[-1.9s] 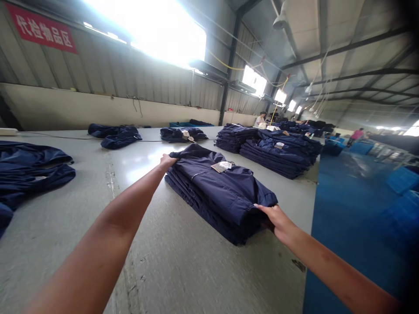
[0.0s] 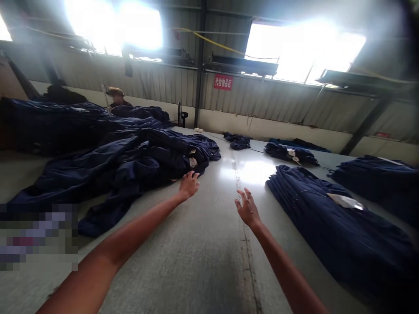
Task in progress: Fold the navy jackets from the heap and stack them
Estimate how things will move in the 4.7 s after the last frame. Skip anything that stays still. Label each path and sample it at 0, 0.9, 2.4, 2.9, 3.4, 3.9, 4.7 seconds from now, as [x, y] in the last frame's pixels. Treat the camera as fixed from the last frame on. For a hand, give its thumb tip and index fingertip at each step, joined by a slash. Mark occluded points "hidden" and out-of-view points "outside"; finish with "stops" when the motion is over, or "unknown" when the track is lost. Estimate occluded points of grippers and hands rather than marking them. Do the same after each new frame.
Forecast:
navy jacket with hang tag: [147, 166] [144, 170] [189, 199] [208, 222] [211, 230] [210, 229] [209, 219]
left hand: [199, 182]/[201, 175] [121, 153]/[120, 151] [181, 206]/[186, 201] [192, 213]/[199, 206] [197, 214]/[197, 214] [208, 219]/[215, 212] [203, 227]/[207, 218]
right hand: [237, 199]/[237, 192] [165, 164]/[163, 155] [242, 181]/[243, 177] [248, 214]/[252, 209] [247, 198]/[250, 194] [265, 254]/[261, 251] [287, 220]/[281, 211]

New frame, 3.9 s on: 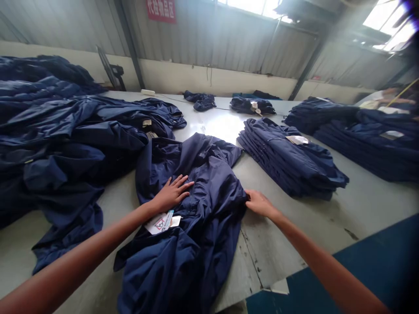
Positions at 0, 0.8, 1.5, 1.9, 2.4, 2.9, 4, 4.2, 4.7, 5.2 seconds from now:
navy jacket with hang tag: [193, 201] [189, 194] [193, 201] [194, 205] [190, 206] [196, 210] [198, 213] [198, 214] [192, 207] [196, 205]
left hand: [188, 193]/[194, 183] [185, 203]/[188, 192] [198, 215]/[198, 201] [155, 167]/[153, 160] [72, 143]/[58, 133] [152, 210]/[158, 196] [179, 164]/[176, 158] [186, 165]/[184, 162] [181, 134]/[186, 126] [177, 164]/[174, 158]
right hand: [245, 202]/[241, 201] [259, 170]/[253, 164] [226, 174]/[226, 166] [223, 186]/[223, 174] [224, 184]/[223, 174] [227, 187]/[229, 183] [208, 178]/[199, 176] [209, 177]/[199, 175] [212, 172]/[203, 164] [218, 167]/[221, 162]

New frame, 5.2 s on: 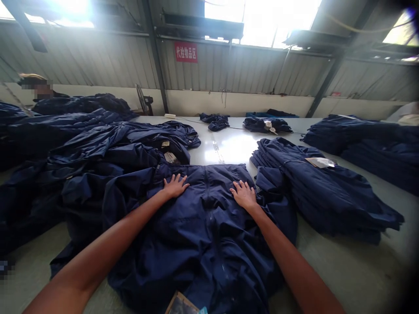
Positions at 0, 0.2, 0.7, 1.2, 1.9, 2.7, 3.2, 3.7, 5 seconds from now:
navy jacket with hang tag: [206, 231] [209, 225] [210, 207] [210, 203] [209, 200] [207, 189] [209, 187] [210, 193] [211, 198]
left hand: [189, 183]/[187, 177] [190, 180]/[189, 174] [193, 167]/[192, 163] [193, 165]/[191, 160] [190, 172]/[188, 167] [186, 172]/[186, 166] [197, 169]/[200, 162] [217, 173]/[221, 174] [199, 162]/[200, 156]
right hand: [231, 189]/[234, 183] [231, 178]/[237, 172] [230, 165]/[232, 161] [229, 161]/[231, 159] [231, 170]/[233, 166] [241, 159]/[240, 156] [272, 174]/[276, 173] [245, 168]/[242, 169] [250, 184]/[250, 180]

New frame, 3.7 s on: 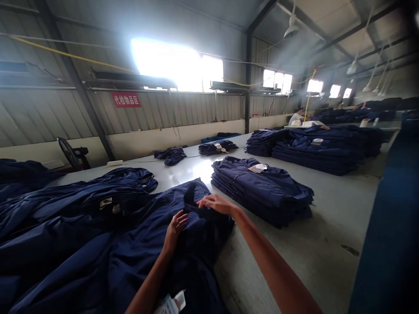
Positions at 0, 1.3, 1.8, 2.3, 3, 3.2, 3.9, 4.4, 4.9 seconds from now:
navy jacket with hang tag: [174, 244] [179, 248] [181, 247] [179, 250] [179, 250] [176, 249] [180, 251] [184, 256] [182, 258]
left hand: [179, 214]/[184, 213] [154, 211]/[155, 203] [140, 229]/[144, 221] [128, 238]/[127, 235] [120, 228]/[113, 214] [111, 236]/[110, 222] [206, 213]/[204, 204] [171, 234]/[172, 223] [141, 242]/[144, 228]
right hand: [204, 198]/[203, 200] [217, 211]/[216, 206] [219, 209]/[217, 207] [221, 209]/[218, 208] [216, 202]/[213, 197] [205, 218]/[205, 208] [214, 215]/[210, 206] [207, 217]/[210, 207] [208, 216]/[211, 207]

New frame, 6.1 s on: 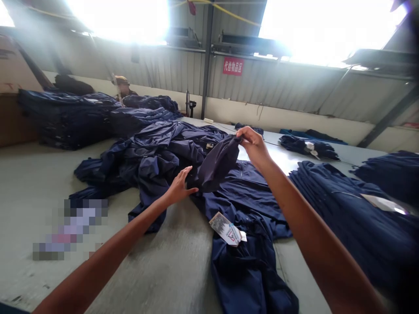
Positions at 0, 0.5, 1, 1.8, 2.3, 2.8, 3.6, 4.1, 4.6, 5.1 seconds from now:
navy jacket with hang tag: [241, 211] [241, 209] [240, 209] [240, 207] [244, 207] [241, 208] [242, 213] [250, 216] [248, 213] [247, 205]
left hand: [198, 187]/[193, 167] [214, 154]/[213, 146] [216, 138]/[214, 136] [191, 193]/[197, 186] [188, 199]/[198, 193] [218, 186]/[221, 179] [219, 194]/[221, 185] [230, 199]/[231, 186] [238, 198]/[239, 189] [237, 188]/[238, 186]
right hand: [240, 144]/[239, 138] [228, 155]/[226, 145] [222, 145]/[222, 134] [299, 149]/[296, 154] [290, 180]/[295, 177] [267, 198]/[267, 190] [262, 203]/[262, 195] [271, 207]/[268, 198] [254, 198]/[255, 191] [259, 192]/[255, 188]

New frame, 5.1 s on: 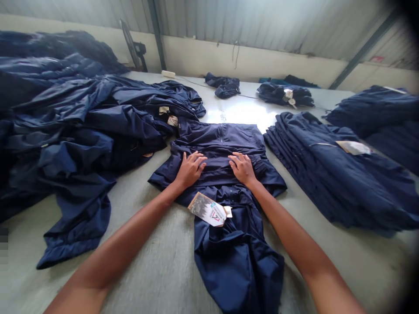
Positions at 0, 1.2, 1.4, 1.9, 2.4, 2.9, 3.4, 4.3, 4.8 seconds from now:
navy jacket with hang tag: [219, 179] [224, 189] [223, 188] [221, 189] [228, 221] [219, 179] [216, 184] [216, 228] [218, 229]
left hand: [204, 163]/[207, 159] [204, 270]/[210, 252] [184, 264]/[190, 265] [185, 274]/[192, 262] [179, 238]/[194, 221] [198, 149]/[199, 141] [203, 187]/[205, 180] [198, 244]/[204, 225] [200, 234]/[197, 196]
right hand: [231, 161]/[228, 157] [217, 217]/[213, 208] [241, 220]/[238, 206] [271, 277]/[246, 268] unknown

